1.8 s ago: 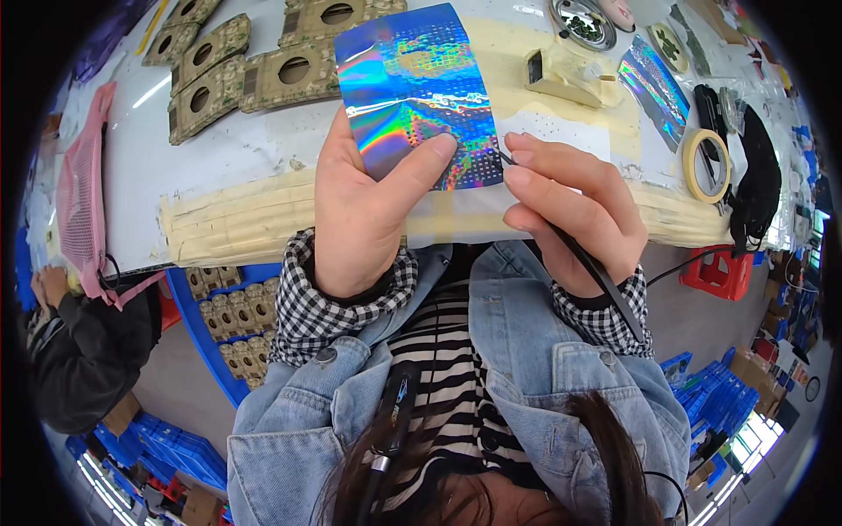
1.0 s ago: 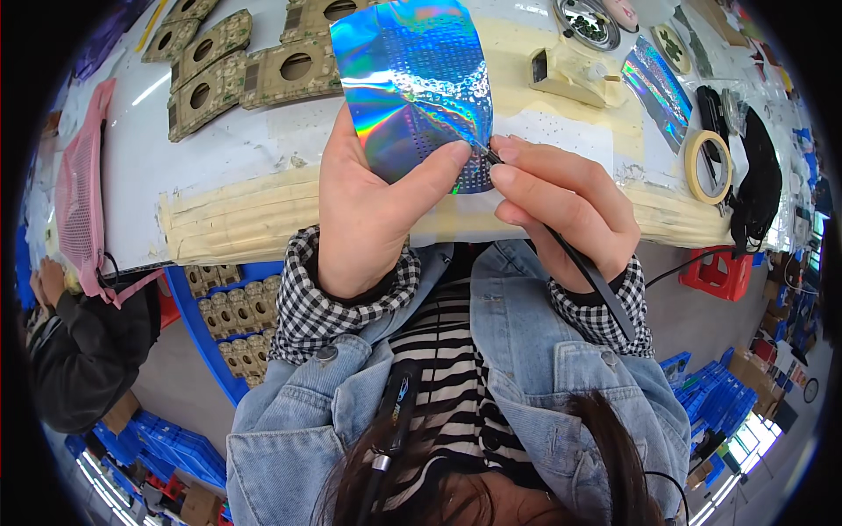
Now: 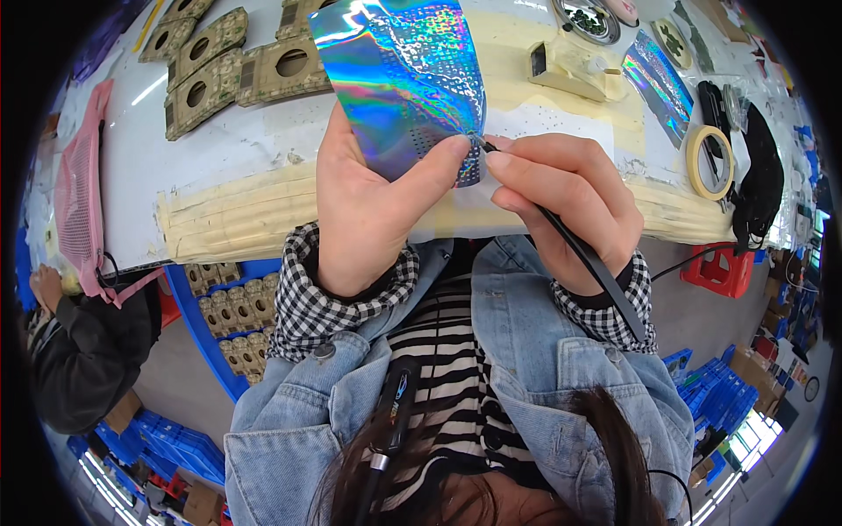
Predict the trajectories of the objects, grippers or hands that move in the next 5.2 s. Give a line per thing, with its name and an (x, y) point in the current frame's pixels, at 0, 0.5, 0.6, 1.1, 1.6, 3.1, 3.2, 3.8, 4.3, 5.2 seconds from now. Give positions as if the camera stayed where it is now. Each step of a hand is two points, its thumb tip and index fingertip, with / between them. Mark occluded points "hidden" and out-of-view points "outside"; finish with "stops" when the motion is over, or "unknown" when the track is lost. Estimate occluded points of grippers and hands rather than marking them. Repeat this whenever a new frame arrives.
holographic sticker sheet: (405, 82) (409, 87) (410, 87) (410, 87) (412, 86) (439, 100) (444, 103) (399, 91) (390, 95) (383, 99)
black tweezers: (574, 239) (554, 247) (554, 247) (551, 251) (559, 254) (568, 228) (568, 228) (557, 231) (534, 236) (569, 257)
left hand: (460, 145)/(427, 90) (457, 143)/(427, 88) (457, 143)/(427, 88) (458, 142)/(427, 88) (458, 143)/(427, 88) (449, 128)/(456, 92) (451, 128)/(458, 92) (407, 134)/(414, 94) (388, 130)/(401, 94) (384, 132)/(394, 97)
right hand: (491, 198)/(494, 157) (485, 203)/(483, 171) (485, 203)/(482, 171) (485, 207)/(481, 173) (490, 212)/(493, 176) (520, 193)/(534, 163) (520, 193)/(537, 162) (517, 202)/(527, 171) (506, 225)/(520, 204) (519, 296)/(542, 213)

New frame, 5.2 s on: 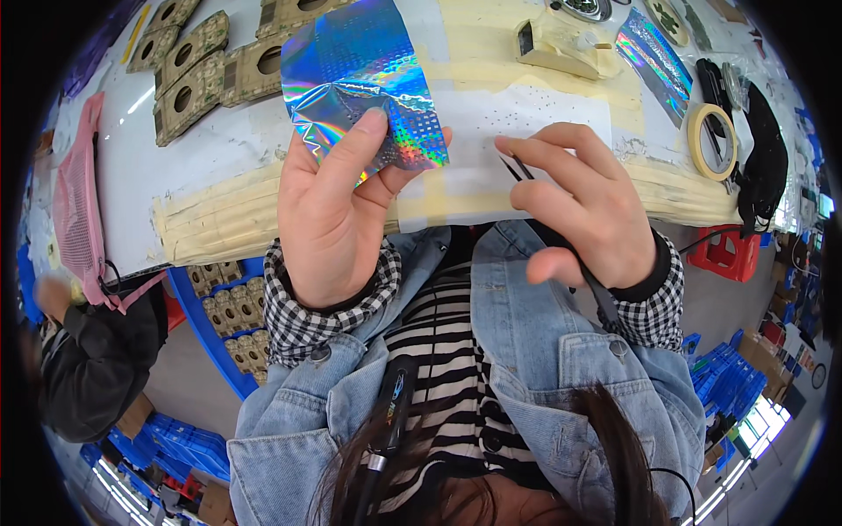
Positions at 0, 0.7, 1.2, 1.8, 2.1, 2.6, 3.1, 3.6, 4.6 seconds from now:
holographic sticker sheet: (360, 88) (398, 83) (399, 86) (394, 84) (392, 86) (388, 84) (387, 84) (398, 93) (398, 85)
black tweezers: (566, 241) (586, 236) (575, 242) (582, 241) (568, 239) (572, 238) (562, 241) (559, 249) (569, 234)
left hand: (363, 121)/(372, 86) (442, 140)/(428, 104) (446, 146)/(411, 93) (444, 144)/(402, 88) (443, 143)/(405, 89) (442, 147)/(399, 87) (441, 146)/(403, 89) (442, 137)/(408, 87) (447, 137)/(409, 84)
right hand: (515, 284)/(536, 196) (506, 213)/(505, 158) (499, 208)/(490, 164) (501, 212)/(496, 162) (495, 209)/(490, 162) (498, 206)/(489, 162) (488, 204)/(483, 160) (486, 212)/(483, 170) (488, 198)/(485, 158)

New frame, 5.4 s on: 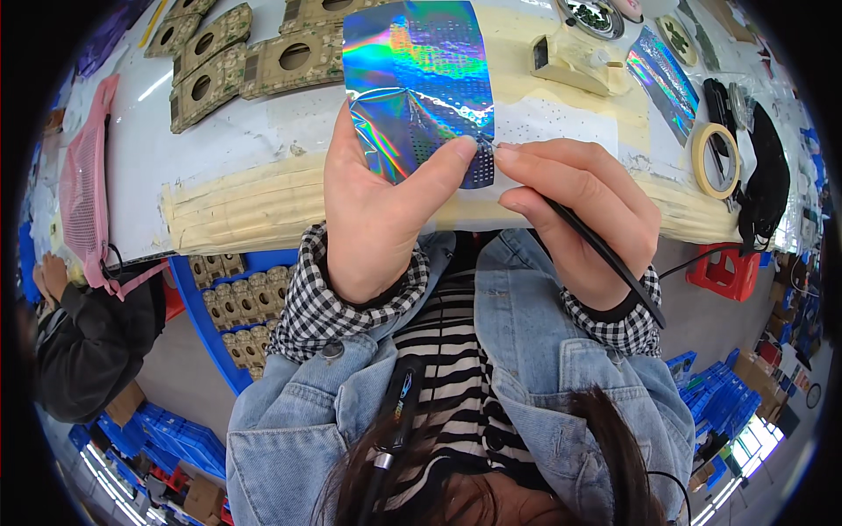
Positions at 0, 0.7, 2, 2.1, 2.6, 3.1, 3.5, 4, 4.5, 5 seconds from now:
holographic sticker sheet: (421, 91) (420, 99) (422, 98) (422, 96) (408, 93) (391, 93) (390, 95) (391, 95) (417, 92) (418, 94)
black tweezers: (587, 230) (556, 258) (559, 259) (560, 258) (603, 222) (558, 241) (545, 250) (575, 240) (594, 240) (576, 235)
left hand: (466, 144)/(429, 90) (460, 141)/(430, 88) (461, 142)/(430, 86) (461, 142)/(430, 86) (451, 135)/(421, 83) (416, 124)/(408, 84) (414, 125)/(406, 82) (414, 123)/(410, 82) (464, 147)/(426, 80) unknown
right hand: (508, 196)/(509, 159) (488, 213)/(488, 171) (489, 213)/(492, 168) (492, 210)/(496, 168) (531, 192)/(538, 155) (515, 205)/(517, 179) (506, 212)/(510, 181) (516, 217)/(530, 183) (516, 220)/(535, 157) (499, 208)/(498, 155)

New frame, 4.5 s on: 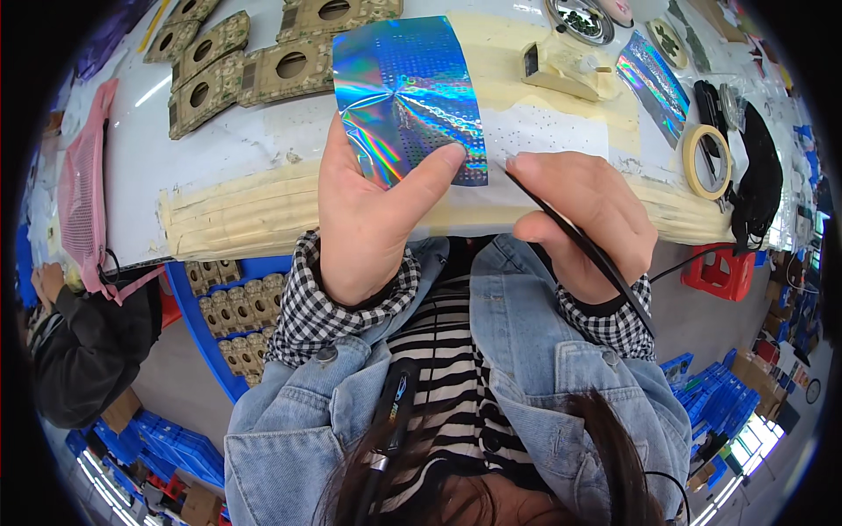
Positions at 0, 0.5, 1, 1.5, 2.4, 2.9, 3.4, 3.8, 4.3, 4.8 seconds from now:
holographic sticker sheet: (409, 101) (411, 103) (412, 105) (412, 101) hidden hidden (413, 109) (414, 110) (418, 107) (384, 106)
black tweezers: (583, 242) (565, 238) (560, 238) (553, 242) (527, 260) (526, 260) (531, 259) (533, 258) (544, 264) (559, 255)
right hand: (507, 225)/(524, 163) (490, 213)/(488, 162) (485, 220)/(485, 160) (483, 211)/(486, 160) (472, 223)/(478, 175) (474, 219)/(477, 175) (471, 223)/(477, 175) (470, 223)/(479, 175) (475, 226)/(481, 178) (504, 224)/(506, 185)

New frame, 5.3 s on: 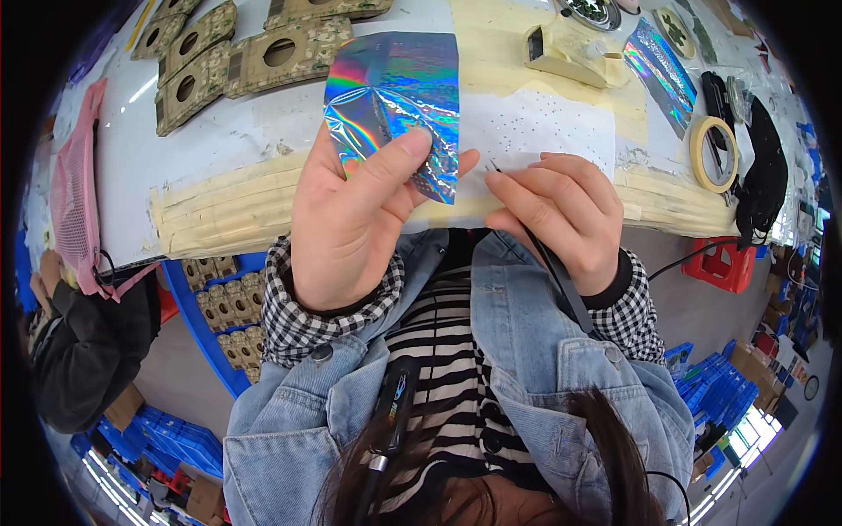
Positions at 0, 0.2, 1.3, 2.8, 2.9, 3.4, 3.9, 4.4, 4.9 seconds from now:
holographic sticker sheet: (393, 110) (416, 118) (423, 84) (426, 80) (427, 79) (424, 86) stops
black tweezers: (543, 250) (559, 237) (574, 263) (587, 243) (580, 246) (543, 259) (549, 260) (579, 256) (557, 258)
left hand: (400, 132)/(415, 81) (420, 141)/(438, 87) (459, 148)/(427, 90) (465, 155)/(429, 90) (464, 153)/(428, 92) (461, 150)/(429, 95) (461, 147)/(428, 93) (461, 148)/(430, 82) (461, 147)/(429, 94)
right hand: (498, 218)/(501, 178) (500, 210)/(508, 170) (491, 247)/(497, 185) (496, 219)/(502, 156) (494, 221)/(499, 159) (475, 234)/(486, 172) (473, 236)/(484, 175) (504, 241)/(502, 170) (479, 237)/(488, 174)

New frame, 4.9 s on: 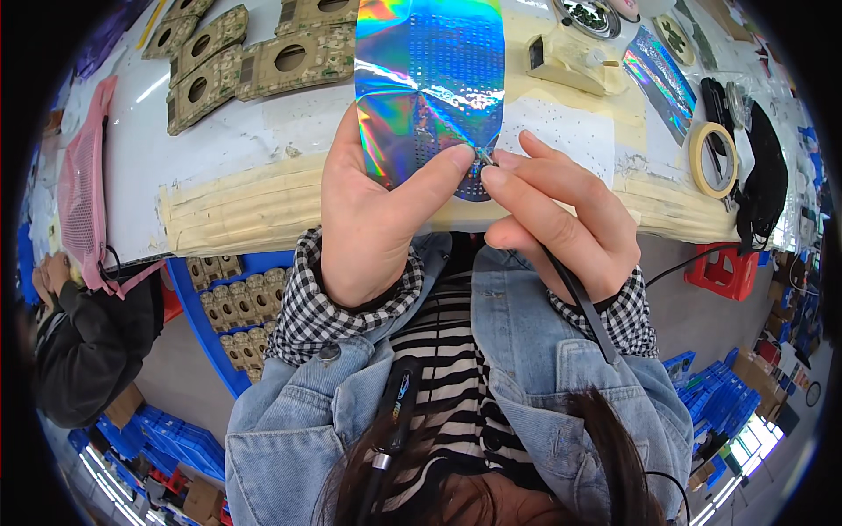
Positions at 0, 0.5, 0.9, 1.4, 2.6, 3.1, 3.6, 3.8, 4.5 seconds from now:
black tweezers: (555, 259) (557, 257) (577, 259) (575, 260) (560, 258) (560, 258) (570, 255) (563, 257) (585, 248)
right hand: (479, 239)/(489, 178) (482, 240)/(487, 178) (507, 239)/(503, 173) (495, 244)/(501, 180) (487, 238)/(490, 172) (488, 239)/(488, 174) (484, 226)/(491, 172) (484, 225)/(492, 172) (501, 217)/(506, 169)

